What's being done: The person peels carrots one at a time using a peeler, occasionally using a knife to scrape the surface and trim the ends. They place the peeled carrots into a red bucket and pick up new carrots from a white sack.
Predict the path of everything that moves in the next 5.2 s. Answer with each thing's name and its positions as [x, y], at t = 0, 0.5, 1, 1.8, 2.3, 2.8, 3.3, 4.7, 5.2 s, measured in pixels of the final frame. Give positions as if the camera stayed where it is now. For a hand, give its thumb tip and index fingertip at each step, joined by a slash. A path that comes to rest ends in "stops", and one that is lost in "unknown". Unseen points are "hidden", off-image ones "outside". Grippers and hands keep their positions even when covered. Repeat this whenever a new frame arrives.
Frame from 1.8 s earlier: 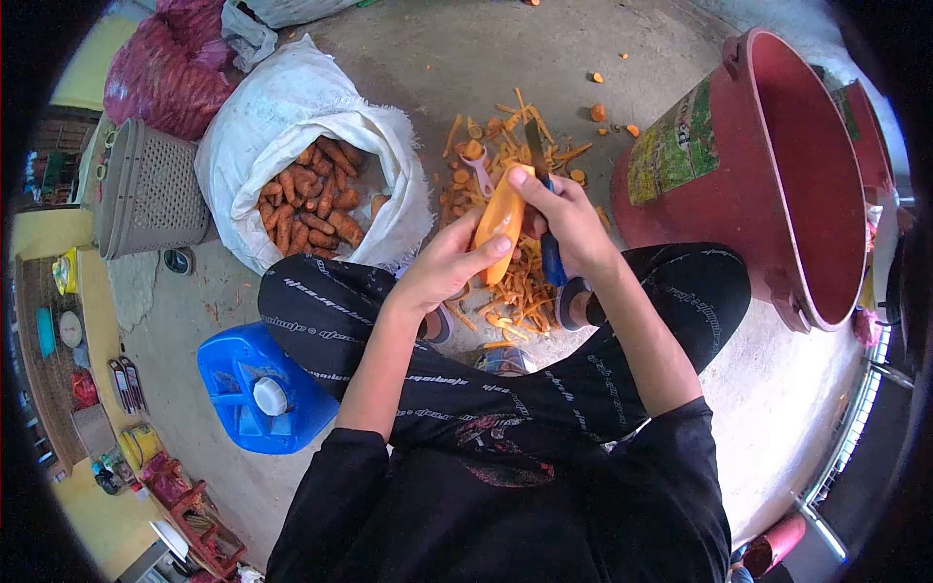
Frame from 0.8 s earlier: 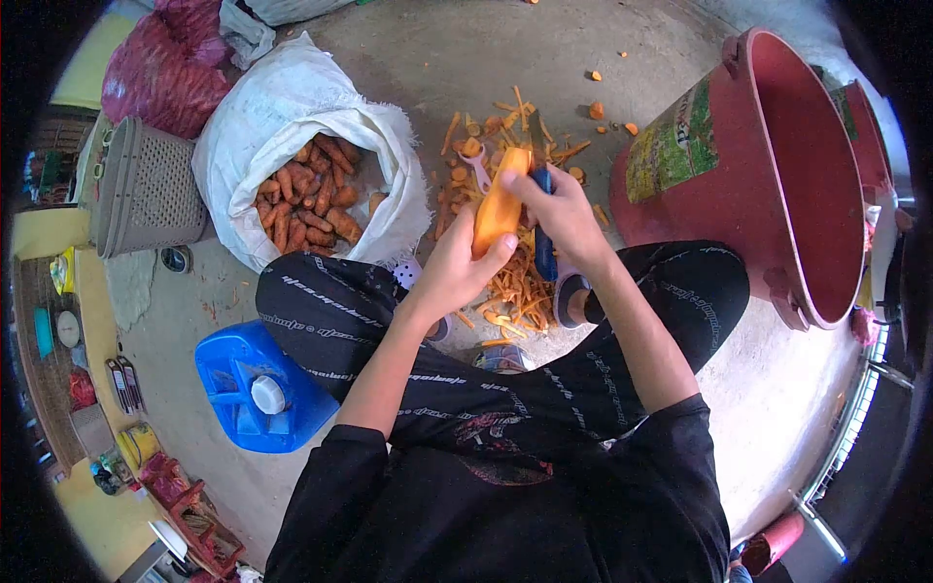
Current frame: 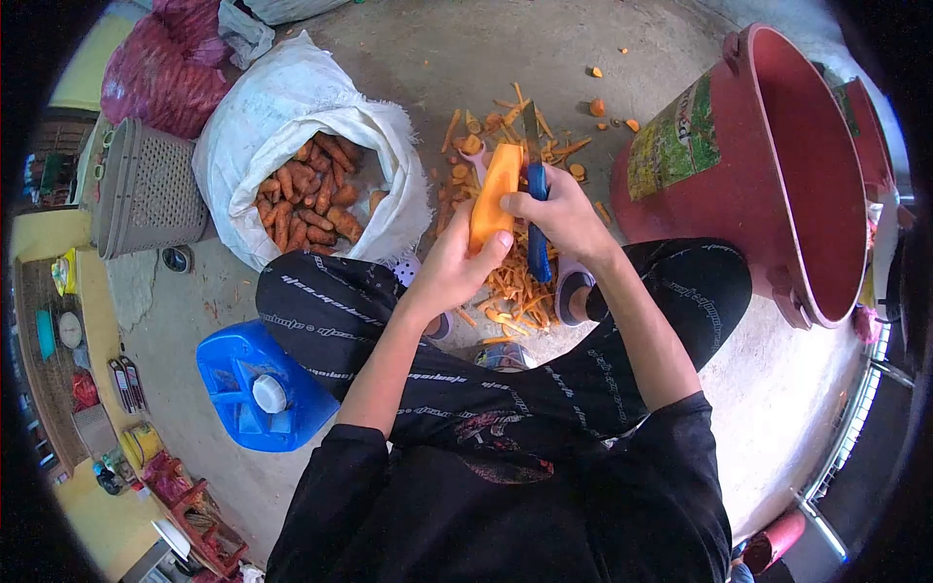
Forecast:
thick peeled carrot: [496, 198] [486, 203] [496, 205] [507, 216] [505, 216] [510, 219] [501, 204] [483, 204] [483, 204]
left hand: [505, 237]/[499, 209] [455, 204]/[501, 213] [463, 199]/[509, 215] [509, 230]/[499, 200] [506, 228]/[504, 206] [500, 273]/[514, 212] [513, 242]/[494, 202] [495, 235]/[469, 194] [495, 236]/[472, 194]
right hand: [506, 199]/[506, 196] [511, 181]/[504, 189] [502, 170]/[506, 187] [498, 180]/[519, 183] [496, 185]/[520, 184] [498, 184]/[521, 185] [495, 185]/[515, 179] [509, 177]/[515, 180] [514, 177]/[514, 183]

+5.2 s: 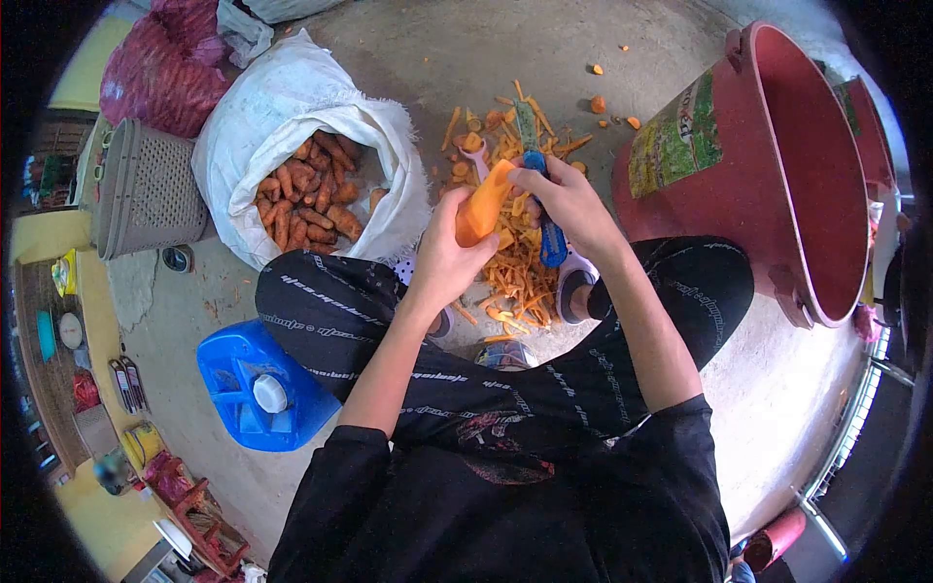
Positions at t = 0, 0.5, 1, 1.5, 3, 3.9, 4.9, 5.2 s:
thick peeled carrot: [484, 203] [502, 204] [544, 161] [832, 143] hidden hidden hidden hidden
blue-handled knife: [535, 171] [549, 178] [606, 137] [820, 172] [489, 176] [542, 179] [510, 209] [547, 167]
long slender carrot: hidden hidden hidden hidden hidden [418, 193] [481, 204] [475, 207]
left hand: [497, 235]/[473, 192] [518, 243]/[494, 192] [497, 229]/[503, 217] [463, 195]/[457, 200] [342, 145]/[323, 159] [380, 141]/[390, 148] [496, 220]/[493, 197] [494, 208]/[482, 192]
right hand: [515, 175]/[515, 181] [534, 151]/[528, 165] [603, 111]/[593, 129] [859, 128]/[866, 129] [500, 202]/[509, 200] [532, 159]/[521, 172] [469, 223]/[522, 217] [508, 188]/[544, 182]

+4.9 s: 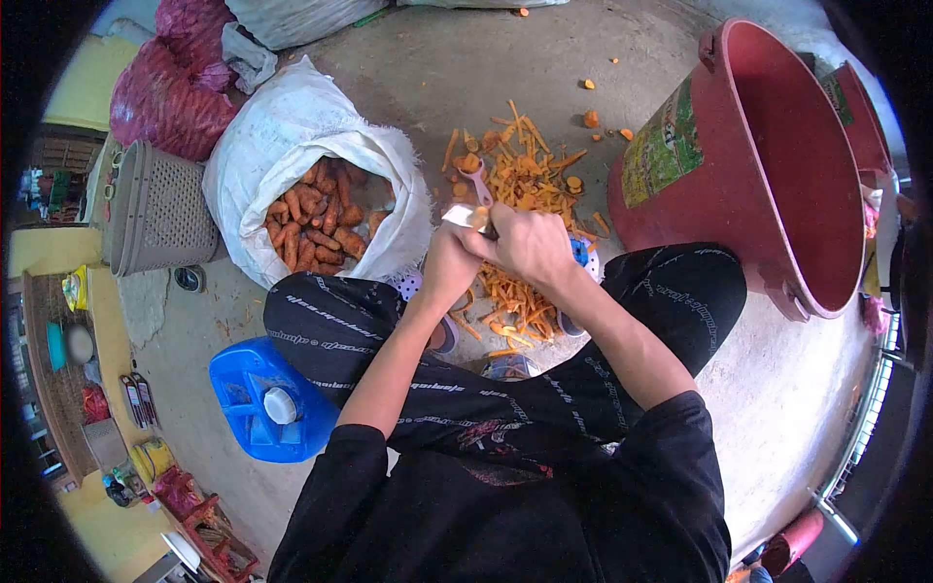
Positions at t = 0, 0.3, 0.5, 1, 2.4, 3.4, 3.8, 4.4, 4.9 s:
blue-handled knife: [488, 223] [520, 183] [544, 180] [491, 215] [503, 195] [508, 243] [512, 262] stops
pink vegetable peeler: [477, 178] [477, 178] [477, 178] [477, 178] [477, 178] [477, 178] [475, 176] [481, 175] [513, 166]
long slender carrot: [472, 222] [467, 225] [468, 218] [454, 234] [436, 237] [453, 207] [457, 214] [468, 201] [448, 207]
left hand: [487, 235]/[483, 214] [485, 224]/[472, 210] [495, 215]/[474, 204] [442, 203]/[450, 207] [424, 210]/[425, 214] [464, 196]/[466, 206] [468, 218]/[469, 221] [460, 203]/[474, 204] [436, 199]/[459, 201]
right hand: [459, 239]/[510, 232] [493, 205]/[529, 197] [524, 188]/[552, 184] [455, 256]/[509, 225] [482, 210]/[510, 205] [499, 237]/[504, 231] [475, 194]/[488, 188] [480, 176]/[485, 171] [513, 118]/[512, 126]

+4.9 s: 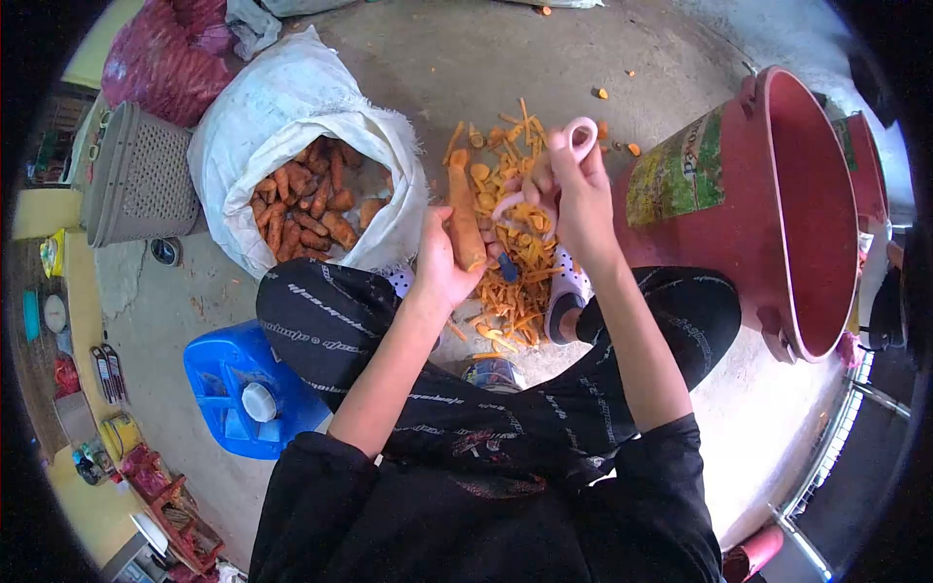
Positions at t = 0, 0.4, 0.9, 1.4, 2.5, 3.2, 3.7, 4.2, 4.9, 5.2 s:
pink vegetable peeler: [545, 182] [536, 241] [526, 245] [533, 241] [522, 233] [544, 192] [543, 154] [569, 142] [530, 246] [528, 244]
long slender carrot: [464, 213] [484, 230] [485, 231] [491, 229] [489, 217] [514, 277] [520, 265] [495, 240] [484, 228] [484, 229]
left hand: [451, 202]/[476, 208] [469, 215]/[494, 221] [472, 219]/[498, 224] [483, 218]/[505, 213] [472, 217]/[494, 213] [502, 245]/[525, 248] [500, 248]/[519, 246] [480, 222]/[506, 221] [472, 222]/[495, 220] [470, 224]/[496, 217]
right hand: [560, 135]/[553, 142] [552, 182]/[553, 196] [537, 187]/[539, 201] [539, 183]/[542, 195] [520, 178]/[527, 187] [551, 150]/[555, 157] [542, 116]/[548, 118] [568, 137]/[582, 129] [535, 197]/[537, 209] [527, 197]/[533, 208]

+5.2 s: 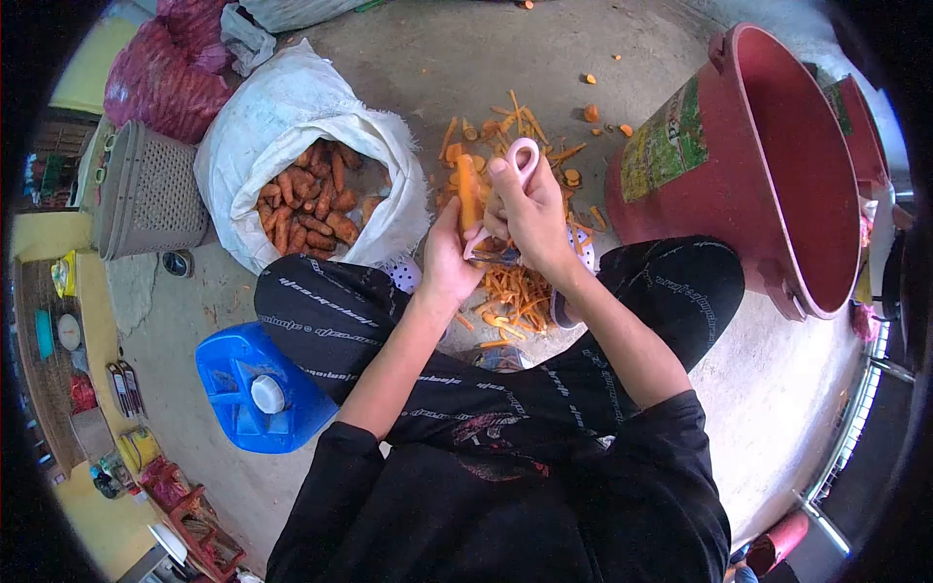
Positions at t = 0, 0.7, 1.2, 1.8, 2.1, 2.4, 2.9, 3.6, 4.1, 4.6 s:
pink vegetable peeler: [504, 204] [506, 204] [529, 165] [554, 120] [525, 174] [501, 207] [507, 206] [552, 138] [555, 123] [502, 207]
long slender carrot: [469, 203] [474, 205] [501, 247] [495, 221] [475, 208] [468, 201] [475, 199] [508, 236] [478, 215] [466, 200]
left hand: [456, 199]/[480, 191] [458, 198]/[472, 201] [484, 216]/[508, 222] [481, 208]/[506, 217] [458, 197]/[483, 196] [455, 198]/[479, 199] [458, 197]/[479, 196] [492, 224]/[515, 227] [462, 202]/[487, 201] [450, 201]/[469, 208]
right hand: [499, 160]/[508, 171] [497, 152]/[505, 161] [531, 123]/[539, 133] [549, 105]/[555, 112] [541, 123]/[539, 135] [507, 155]/[505, 171] [510, 148]/[513, 166] [566, 100]/[565, 114] [552, 98]/[556, 106] [505, 154]/[503, 168]

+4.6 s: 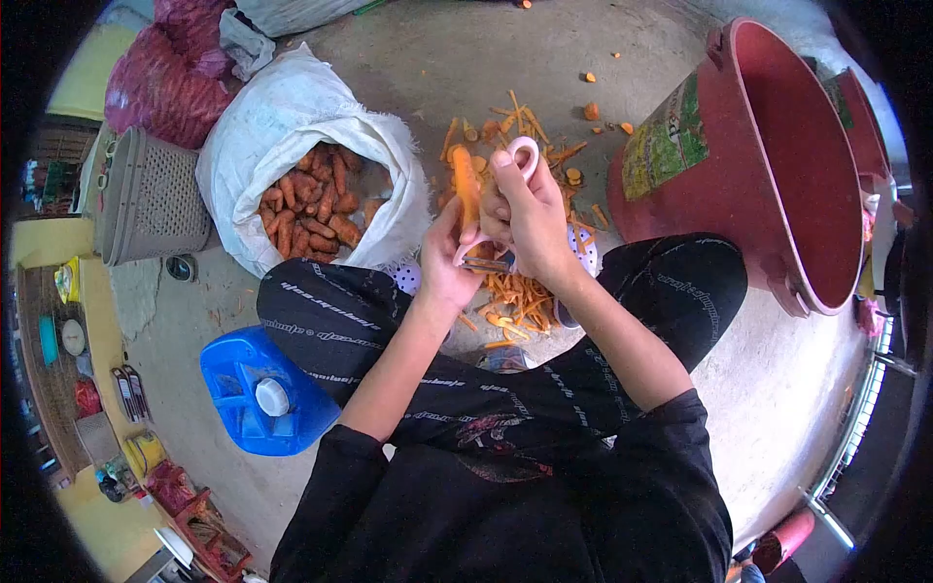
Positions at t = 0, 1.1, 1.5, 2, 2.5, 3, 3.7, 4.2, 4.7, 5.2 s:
pink vegetable peeler: [501, 207] [532, 154] [559, 113] [509, 207] [498, 214] [506, 184] [552, 130] [512, 182] [495, 206] [498, 196]
long slender carrot: [466, 201] [500, 242] [494, 224] [465, 207] [468, 204] [489, 228] [501, 230] [471, 208] [468, 202] [478, 204]
left hand: [451, 202]/[469, 209] [486, 220]/[503, 213] [481, 213]/[506, 209] [452, 203]/[476, 198] [452, 203]/[471, 204] [473, 218]/[489, 216] [486, 217]/[510, 210] [453, 200]/[479, 190] [453, 204]/[478, 192] [465, 209]/[481, 199]
right hand: [504, 155]/[502, 168] [544, 110]/[547, 123] [547, 100]/[551, 109] [518, 147]/[520, 162] [502, 159]/[507, 174] [504, 135]/[508, 148] [553, 97]/[560, 108] [519, 128]/[524, 142] [493, 156]/[499, 169] [498, 145]/[508, 157]

